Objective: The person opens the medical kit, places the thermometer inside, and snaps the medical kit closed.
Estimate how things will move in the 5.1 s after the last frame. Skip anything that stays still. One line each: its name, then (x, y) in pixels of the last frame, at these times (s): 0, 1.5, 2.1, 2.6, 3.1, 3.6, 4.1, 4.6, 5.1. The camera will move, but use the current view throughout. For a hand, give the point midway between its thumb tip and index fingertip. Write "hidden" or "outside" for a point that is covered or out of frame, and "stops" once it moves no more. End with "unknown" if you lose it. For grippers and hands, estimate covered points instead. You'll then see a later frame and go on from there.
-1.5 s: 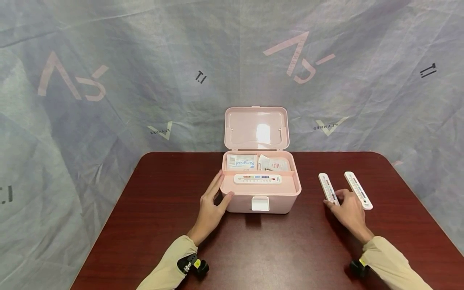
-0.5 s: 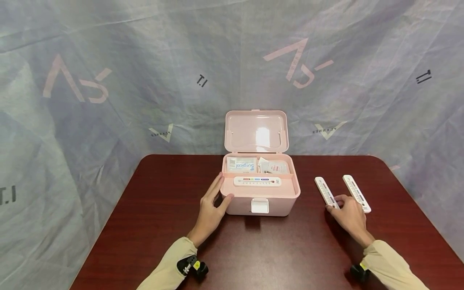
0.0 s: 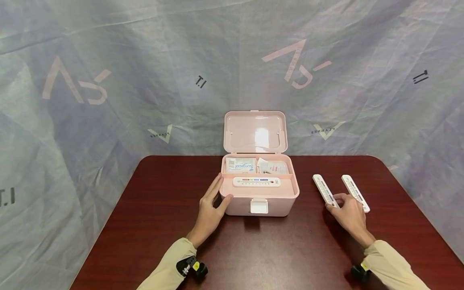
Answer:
white thermometer case: (326, 192) (318, 186) (314, 183) (313, 183) (314, 181) (314, 180) (313, 178) (311, 177) (307, 175)
right hand: (332, 201) (324, 195) (321, 192) (320, 192) (321, 191) (321, 190) (320, 188) (319, 188) (315, 186)

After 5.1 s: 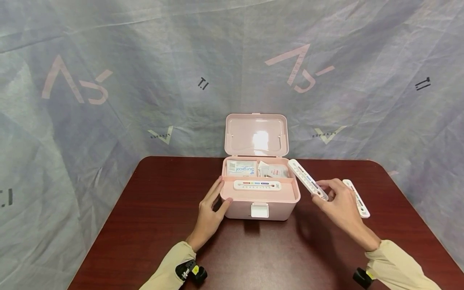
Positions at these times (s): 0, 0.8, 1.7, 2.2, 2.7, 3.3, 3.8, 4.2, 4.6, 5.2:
white thermometer case: (308, 180) (302, 179) (297, 179) (294, 180) (289, 179) (279, 181) (272, 185) (269, 186) (267, 187) (265, 188)
right hand: (316, 190) (311, 190) (306, 189) (304, 190) (298, 189) (289, 189) (284, 193) (282, 193) stops

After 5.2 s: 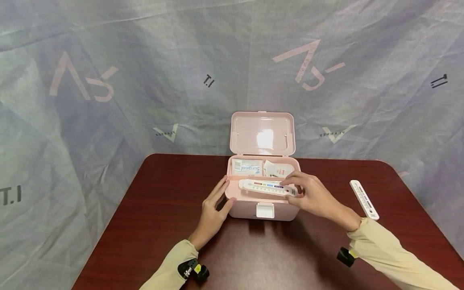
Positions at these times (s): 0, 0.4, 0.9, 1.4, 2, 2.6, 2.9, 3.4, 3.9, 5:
white thermometer case: (271, 188) (270, 188) (267, 190) (265, 192) stops

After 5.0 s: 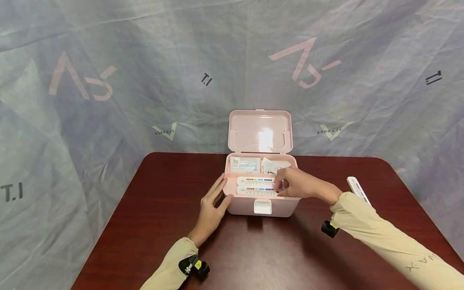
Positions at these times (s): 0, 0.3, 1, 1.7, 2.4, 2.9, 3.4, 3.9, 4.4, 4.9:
right hand: (279, 194) (279, 194) (280, 195) (280, 189) (288, 185) (292, 185) (294, 184) (295, 182) (302, 182) (309, 184)

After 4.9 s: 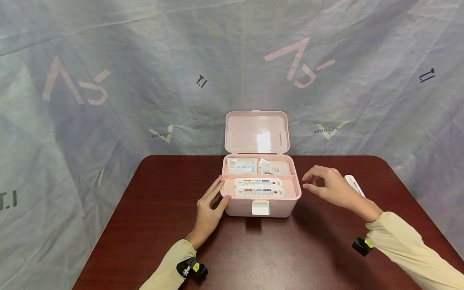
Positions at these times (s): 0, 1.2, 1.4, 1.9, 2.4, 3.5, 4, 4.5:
right hand: (306, 184) (317, 189) (318, 189) (321, 190) (327, 192) (341, 193) (345, 193) (350, 194)

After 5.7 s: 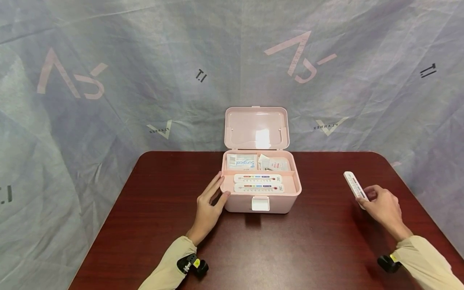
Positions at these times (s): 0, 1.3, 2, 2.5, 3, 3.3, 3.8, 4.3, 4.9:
white thermometer case: (357, 189) (360, 190) (359, 187) (353, 187) (346, 184) stops

